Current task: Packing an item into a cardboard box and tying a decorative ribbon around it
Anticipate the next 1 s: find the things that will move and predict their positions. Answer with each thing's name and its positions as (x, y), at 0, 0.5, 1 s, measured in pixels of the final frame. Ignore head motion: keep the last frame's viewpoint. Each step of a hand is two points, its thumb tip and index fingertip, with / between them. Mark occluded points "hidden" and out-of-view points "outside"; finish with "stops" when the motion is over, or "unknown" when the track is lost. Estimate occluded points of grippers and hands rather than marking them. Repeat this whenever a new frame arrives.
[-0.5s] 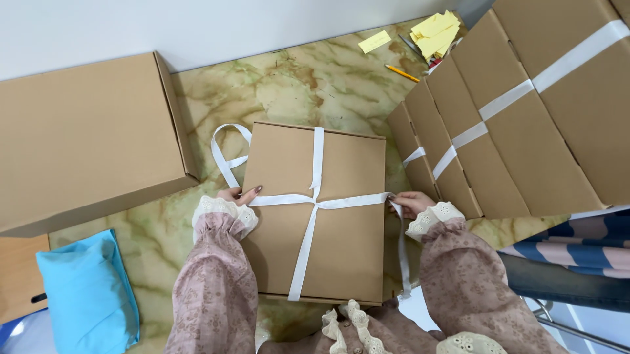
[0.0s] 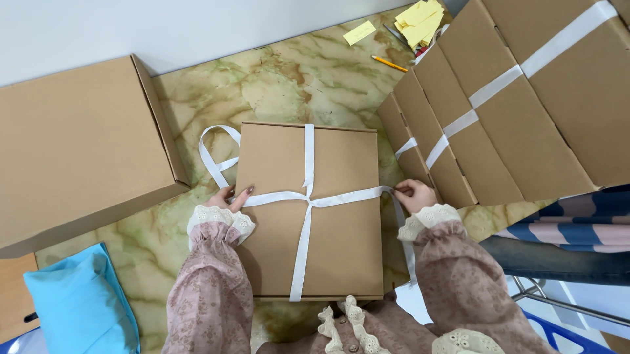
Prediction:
left hand: (250, 191)/(235, 188) (250, 194)/(226, 194) (245, 195)/(235, 222)
right hand: (394, 194)/(396, 187) (399, 198)/(398, 193) (394, 196)/(394, 201)

